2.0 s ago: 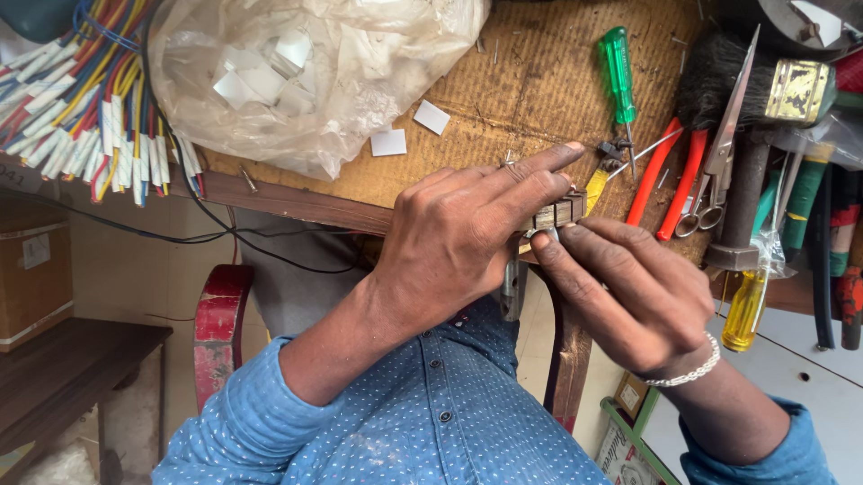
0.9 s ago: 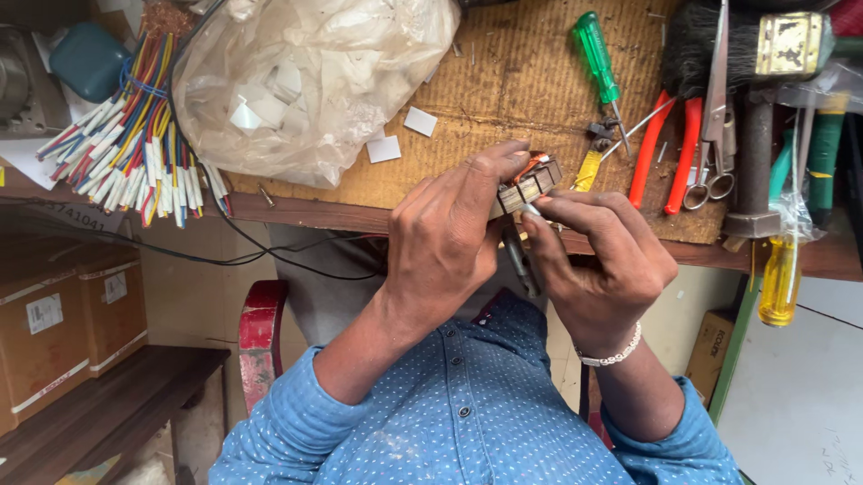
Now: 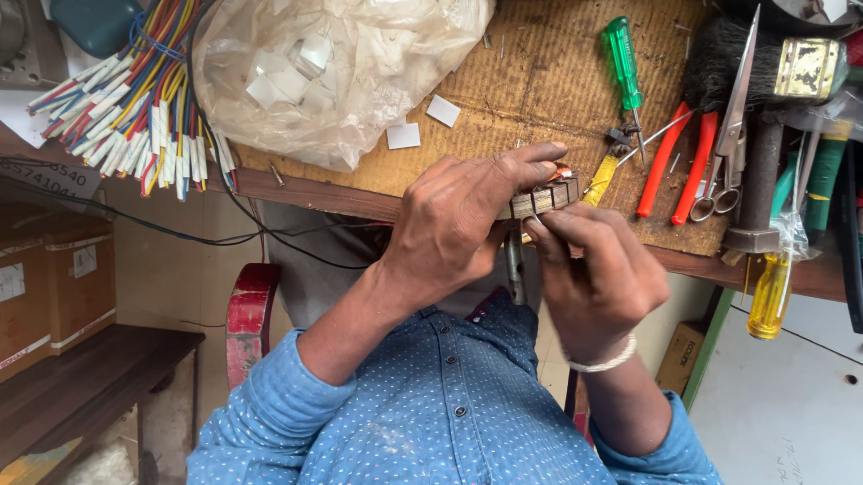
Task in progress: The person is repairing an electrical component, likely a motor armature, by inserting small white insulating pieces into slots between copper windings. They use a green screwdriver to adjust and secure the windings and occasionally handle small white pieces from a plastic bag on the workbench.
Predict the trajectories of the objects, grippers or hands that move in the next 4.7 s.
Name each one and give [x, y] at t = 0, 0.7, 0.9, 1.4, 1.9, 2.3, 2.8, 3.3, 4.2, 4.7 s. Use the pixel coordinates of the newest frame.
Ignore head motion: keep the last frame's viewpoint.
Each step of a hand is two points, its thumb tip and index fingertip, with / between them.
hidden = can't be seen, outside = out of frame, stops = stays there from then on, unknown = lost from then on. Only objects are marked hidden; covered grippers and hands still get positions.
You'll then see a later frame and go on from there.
copper-wound motor stator with shaft: [526, 202] [532, 192] [536, 191] [538, 191] [521, 205] [511, 230] [511, 237] [520, 214] [528, 186] [533, 206]
small white insulating piece: [530, 222] [541, 214] [547, 212] [543, 216] [538, 221] [518, 250] hidden hidden hidden hidden
left hand: [520, 209]/[540, 166] [518, 200]/[548, 153] [513, 200]/[551, 151] [513, 200]/[554, 159] [551, 252]/[538, 171] [529, 263]/[508, 219] [528, 263]/[514, 231] [533, 226]/[516, 195] [543, 208]/[544, 161] [552, 229]/[554, 179]
right hand: [533, 213]/[554, 211] [551, 207]/[572, 198] [552, 208]/[571, 206] [554, 207]/[565, 210] [531, 224]/[560, 159] [516, 252]/[542, 193] [515, 252]/[534, 204] [524, 227]/[551, 172] [575, 204]/[568, 200] [569, 215]/[647, 170]

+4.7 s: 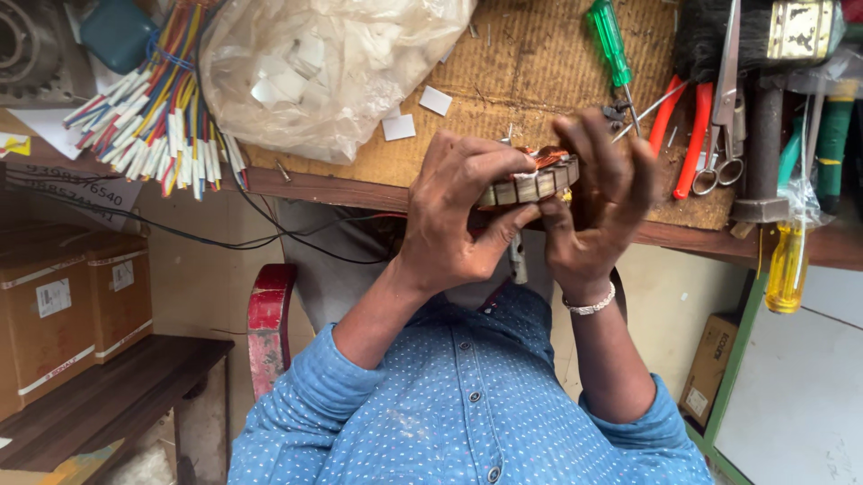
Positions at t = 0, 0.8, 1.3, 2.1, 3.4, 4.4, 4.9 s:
copper-wound motor stator with shaft: [518, 187] [519, 190] [522, 162] [497, 155] [516, 230] [496, 155] [515, 195]
left hand: [537, 208]/[530, 157] [535, 216]/[502, 171] [513, 174]/[521, 93] [492, 138]/[473, 56] [511, 250]/[530, 197] [502, 173]/[490, 93] [509, 209]/[531, 160]
right hand: [555, 195]/[624, 145] [525, 197]/[565, 147] [541, 201]/[606, 158] [493, 265]/[518, 202] [538, 244]/[552, 200] [515, 198]/[529, 165] [543, 196]/[551, 207]

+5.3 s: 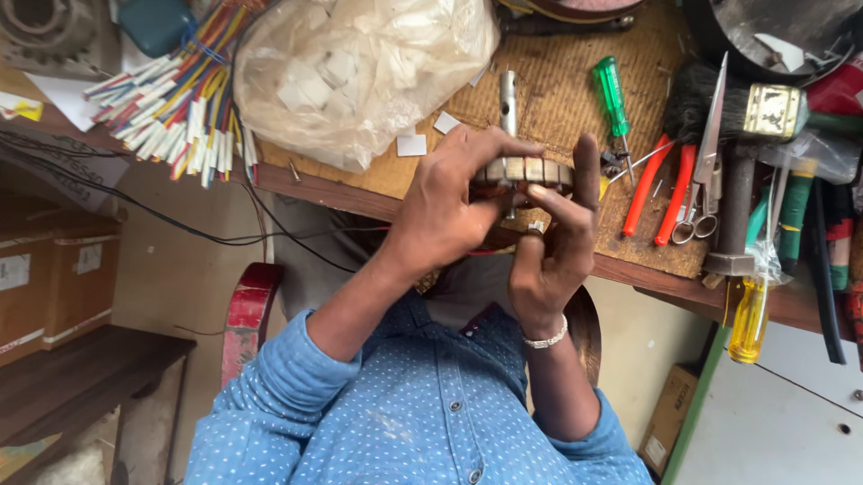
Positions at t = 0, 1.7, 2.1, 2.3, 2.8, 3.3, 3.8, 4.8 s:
small white insulating piece: hidden hidden hidden hidden hidden [325, 108] [499, 286] [494, 277]
left hand: [514, 195]/[534, 151] [234, 245]/[207, 198] [232, 244]/[210, 209] [224, 235]/[199, 207] [351, 100]/[337, 68] [314, 111]/[317, 103] [485, 284]/[488, 275] [488, 284]/[487, 268]

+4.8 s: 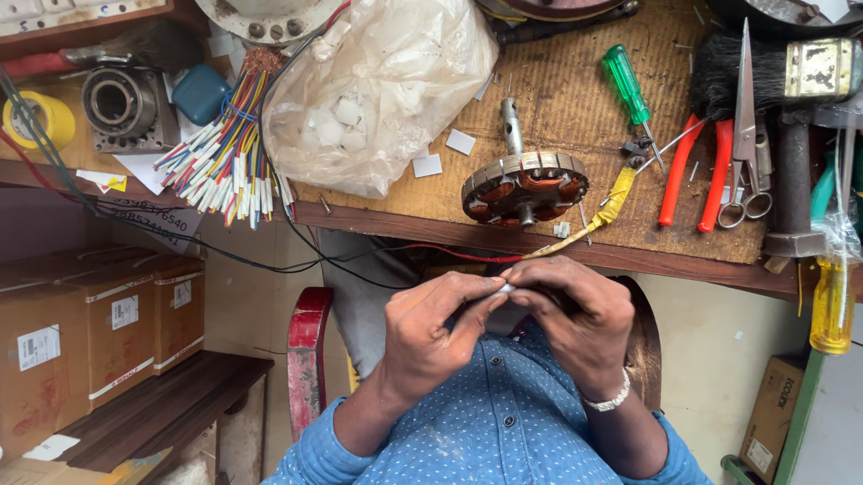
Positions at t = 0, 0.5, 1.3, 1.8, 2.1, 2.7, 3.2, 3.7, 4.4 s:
small white insulating piece: [507, 287] [521, 292] [514, 314] [515, 307] [514, 297] [503, 278] [512, 312] [504, 315] [596, 265]
left hand: [500, 294]/[496, 278] [516, 292]/[517, 274] [515, 321]/[515, 304] [507, 312]/[509, 301] [509, 305]/[506, 298] [496, 288]/[500, 271] [503, 319]/[510, 301] [502, 325]/[497, 312] [527, 250]/[515, 203]
right hand: [513, 287]/[522, 274] [531, 306]/[540, 279] [523, 315]/[533, 309] [521, 313]/[535, 299] [518, 296]/[531, 288] [513, 284]/[520, 268] [525, 306]/[527, 299] [512, 313]/[516, 308] [599, 270]/[602, 263]

